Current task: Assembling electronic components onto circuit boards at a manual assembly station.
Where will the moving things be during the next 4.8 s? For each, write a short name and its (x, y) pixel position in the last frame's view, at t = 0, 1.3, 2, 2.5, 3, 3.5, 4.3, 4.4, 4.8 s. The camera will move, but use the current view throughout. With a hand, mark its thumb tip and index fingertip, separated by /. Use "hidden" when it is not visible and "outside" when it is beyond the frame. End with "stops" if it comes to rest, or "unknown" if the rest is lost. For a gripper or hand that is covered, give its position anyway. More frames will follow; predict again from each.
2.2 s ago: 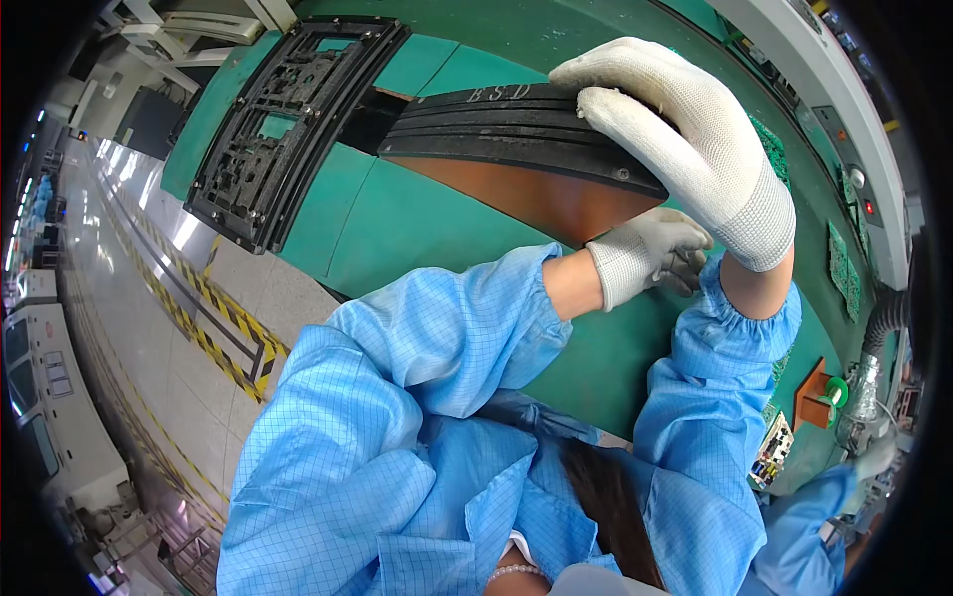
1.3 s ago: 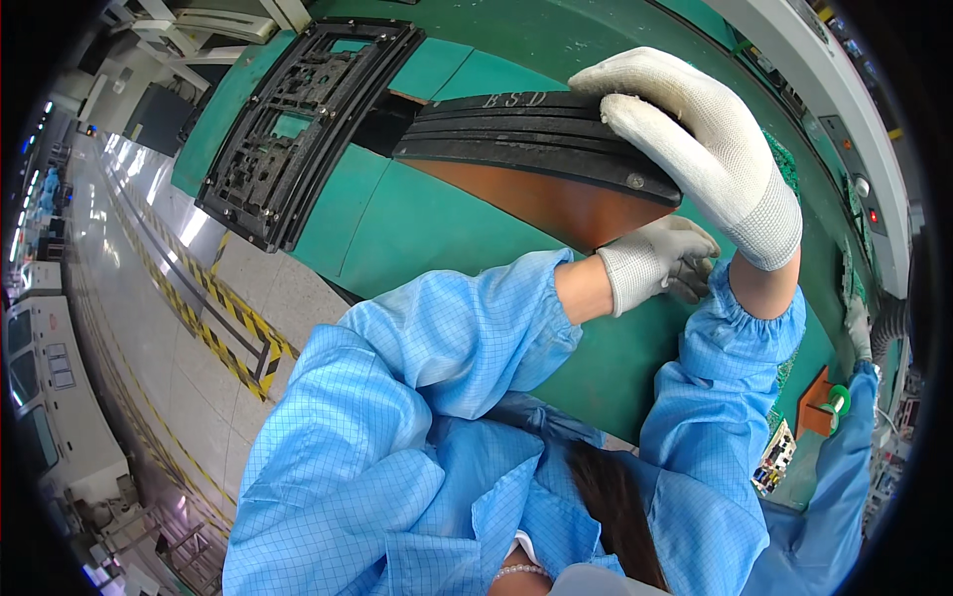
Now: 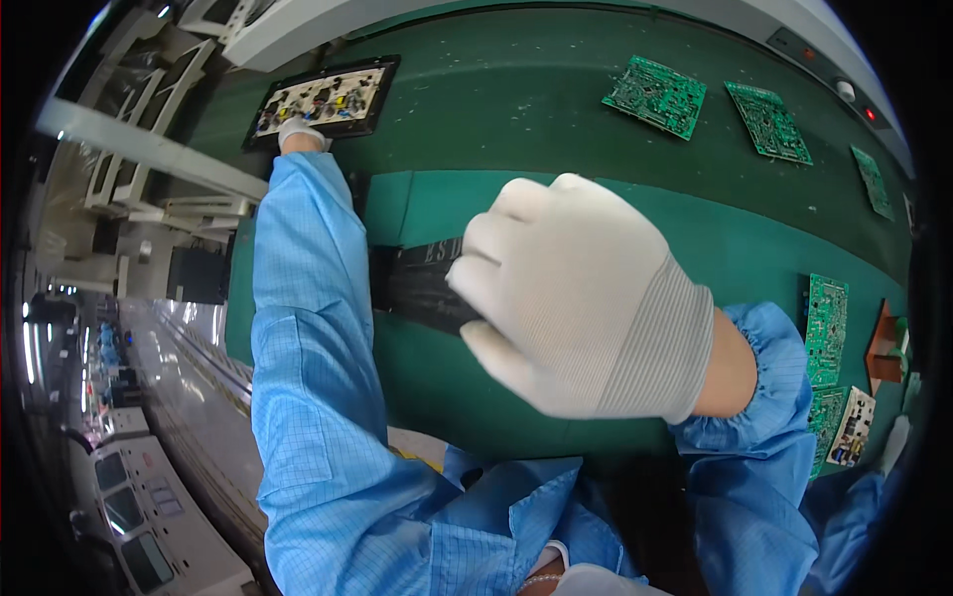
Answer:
black board carrier tray: (323, 104) (288, 304) (253, 367) stops
green and cream circuit board: (347, 95) (281, 239) (265, 275) stops
green and cream circuit board: (287, 109) (249, 320) (267, 328) stops
left hand: (300, 111)/(306, 109) (267, 273)/(277, 261) (275, 281)/(293, 260) (241, 318)/(245, 317) (239, 328)/(244, 325) (235, 341)/(234, 337) (316, 370)/(291, 361) (302, 367)/(277, 358) (292, 360)/(265, 347)
right hand: (490, 327)/(506, 298) (469, 279)/(479, 250) (459, 272)/(462, 246) (449, 271)/(449, 244) (447, 267)/(448, 233) (444, 268)/(445, 234) (457, 257)/(456, 229) (455, 260)/(454, 231) unknown

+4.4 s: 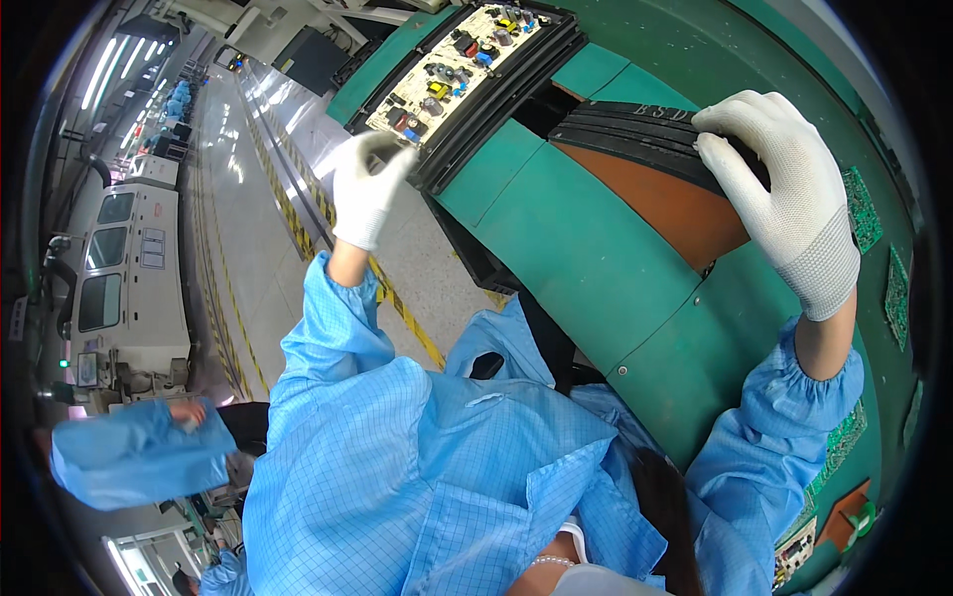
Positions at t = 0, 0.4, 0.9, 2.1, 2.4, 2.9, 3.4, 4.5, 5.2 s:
left hand: (416, 162)/(391, 141) (406, 152)/(382, 127) (394, 133)/(369, 128) (426, 40)/(413, 36) (478, 50)/(463, 40) (508, 93)/(492, 71) (505, 84)/(500, 65) outside (483, 4)/outside

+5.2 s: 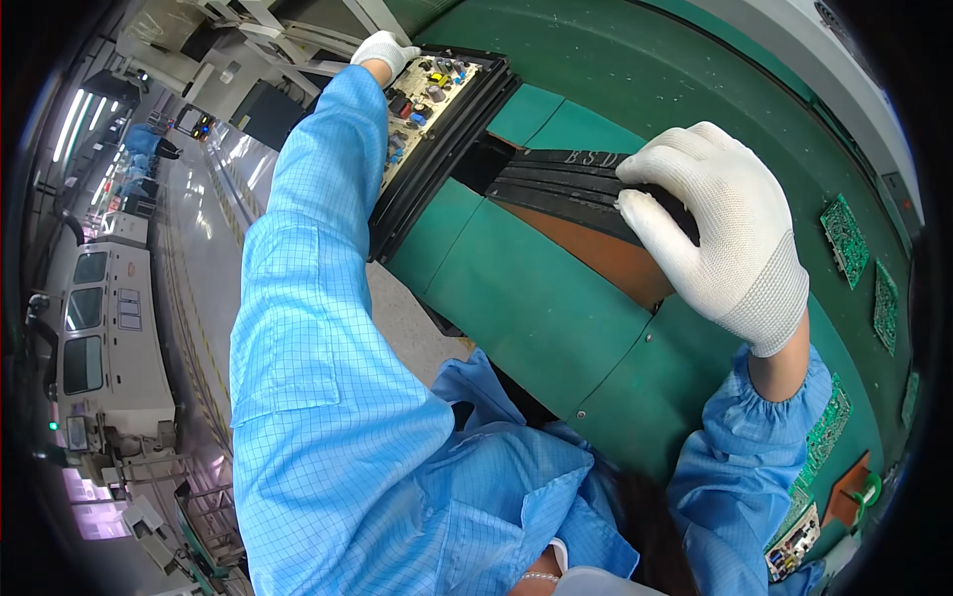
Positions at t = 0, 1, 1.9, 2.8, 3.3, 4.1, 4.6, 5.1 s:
green and cream circuit board: (435, 83) (435, 83) (435, 83) (444, 80) (446, 77) (320, 30) (268, 38) (521, 120)
green and cream circuit board: (398, 145) (398, 145) (398, 145) (383, 163) (390, 163) (325, 156) (325, 151) (395, 348)
left hand: (416, 51)/(393, 48) (436, 51)/(436, 43) (404, 109)/(391, 96) (439, 94)/(422, 90) (441, 91)/(427, 84) (324, 34)/(312, 37) (225, 43)/(248, 30) (406, 42)/(485, 48)

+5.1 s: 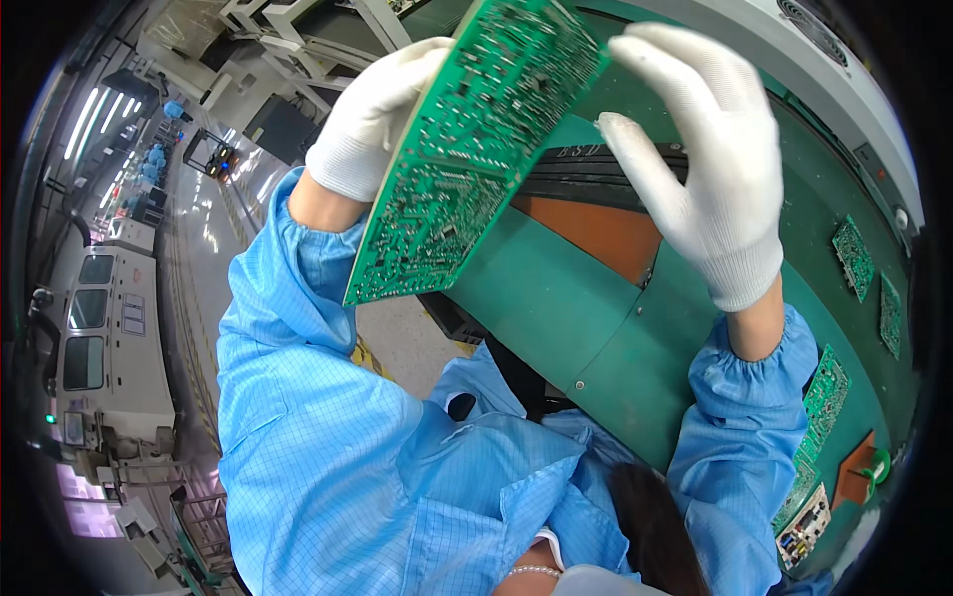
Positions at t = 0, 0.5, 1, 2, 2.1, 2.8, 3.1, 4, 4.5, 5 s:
green and cream circuit board: (514, 82) (596, 139) (618, 111) (593, 119) (593, 118) (436, 146) (588, 146) (645, 170) (627, 256) (694, 339)
green and cream circuit board: (427, 226) (461, 214) (481, 180) (490, 143) (489, 142) (279, 93) (391, 108) (483, 178) (481, 256) (546, 285)
left hand: (436, 47)/(492, 56) (548, 113)/(560, 113) (552, 160)/(580, 79) (533, 123)/(562, 82) (528, 121)/(557, 84) (354, 112)/(352, 91) (408, 90)/(421, 59) (501, 236)/(507, 220) (394, 223)/(445, 197) (542, 286)/(551, 255)
right hand: (623, 114)/(624, 61) (655, 88)/(676, 30) (633, 94)/(642, 66) (800, 74)/(797, 19) (796, 73)/(793, 22) (656, 108)/(647, 66) (600, 78)/(602, 69) (578, 136)/(595, 114) (616, 362)/(595, 298) (736, 327)/(737, 304)

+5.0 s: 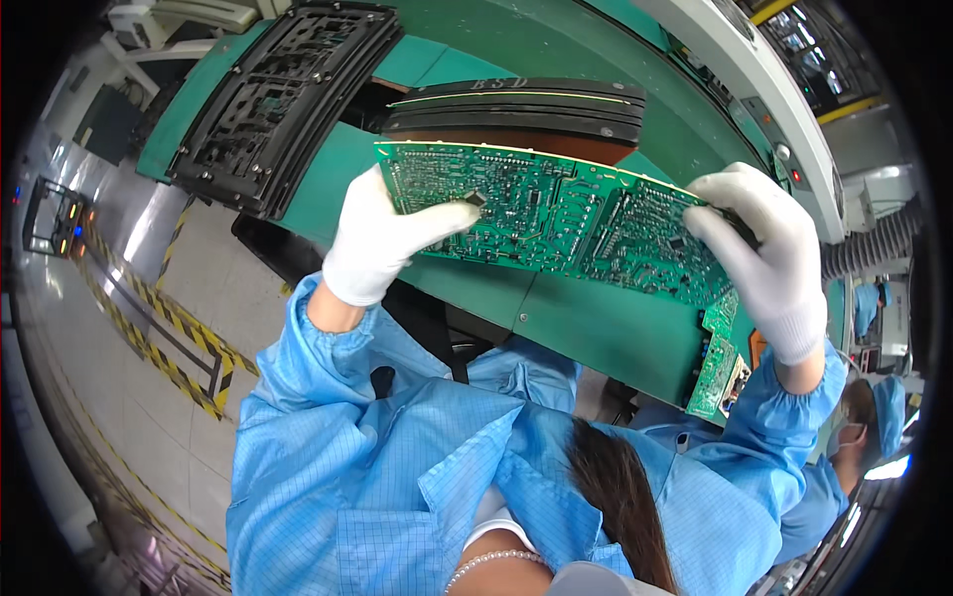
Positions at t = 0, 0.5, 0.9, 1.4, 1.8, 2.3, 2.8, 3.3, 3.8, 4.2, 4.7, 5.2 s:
green and cream circuit board: (660, 238) (706, 173) (664, 109) (719, 155) stops
green and cream circuit board: (484, 206) (570, 237) (575, 250) (595, 273) (687, 207) (618, 46) (643, 59) stops
left hand: (463, 213)/(461, 178) (542, 241)/(532, 215) (555, 261)/(551, 232) (584, 284)/(582, 246) (568, 276)/(563, 235) (566, 259)/(575, 254) (561, 257)/(566, 248) (657, 442)/(683, 421) (671, 472)/(694, 442) (663, 508)/(690, 465) (178, 215)/(191, 206) (215, 164)/(231, 162)
right hand: (703, 221)/(703, 201) (729, 145)/(726, 145) (683, 106)/(694, 124) (652, 293)/(644, 255) (733, 195)/(725, 198) (657, 62)/(644, 65) (613, 41)/(605, 41) (535, 75)/(536, 40) (541, 88)/(552, 84) (549, 84)/(562, 81) (544, 91)/(559, 90) (541, 92)/(558, 88)

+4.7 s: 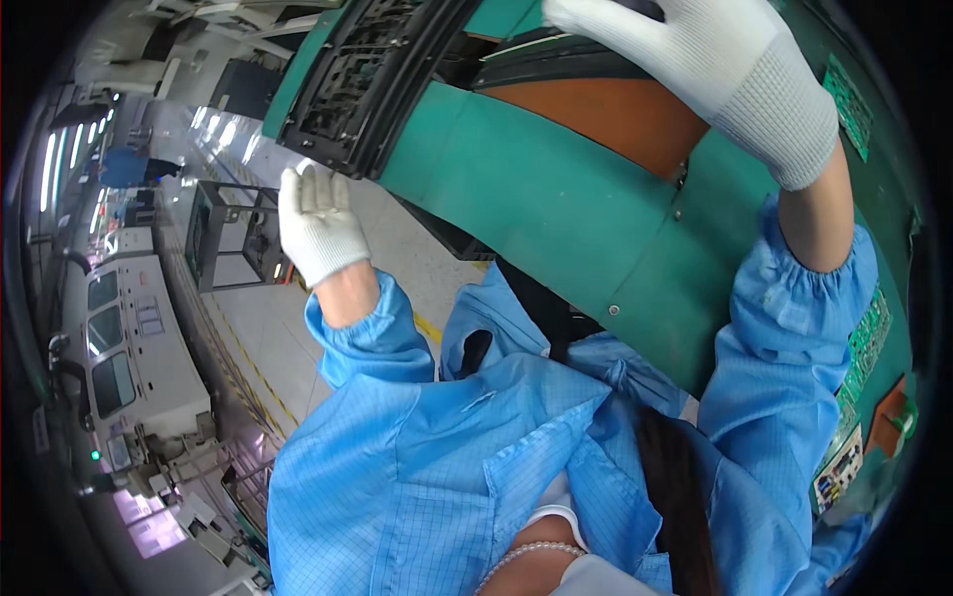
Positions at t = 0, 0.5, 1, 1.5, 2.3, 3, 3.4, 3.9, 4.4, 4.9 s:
black board carrier tray: (365, 74) (365, 74) (371, 57) (371, 61) (337, 112) (272, 203) (216, 318) (242, 318) (243, 318) (214, 330)
stack of black carrier trays: (392, 89) (392, 89) (396, 73) (399, 70) (369, 122) (302, 211) (234, 315) (254, 313) (251, 316) (219, 329)
left hand: (277, 180)/(293, 169) (323, 128)/(341, 123) (278, 111)/(288, 118) (325, 97)/(322, 120) (306, 168)/(329, 165) (308, 228)/(314, 221) (244, 349)/(247, 338) (250, 338)/(250, 327) (245, 349)/(274, 348) (276, 106)/(303, 99)
right hand: (557, 16)/(600, 12) (541, 18)/(584, 7) (565, 5)/outside (520, 109)/(519, 65) (516, 88)/(526, 57) (550, 63)/(545, 40) (577, 61)/(572, 42) (563, 69)/(558, 49) (548, 87)/(558, 64) (597, 25)/(635, 4)

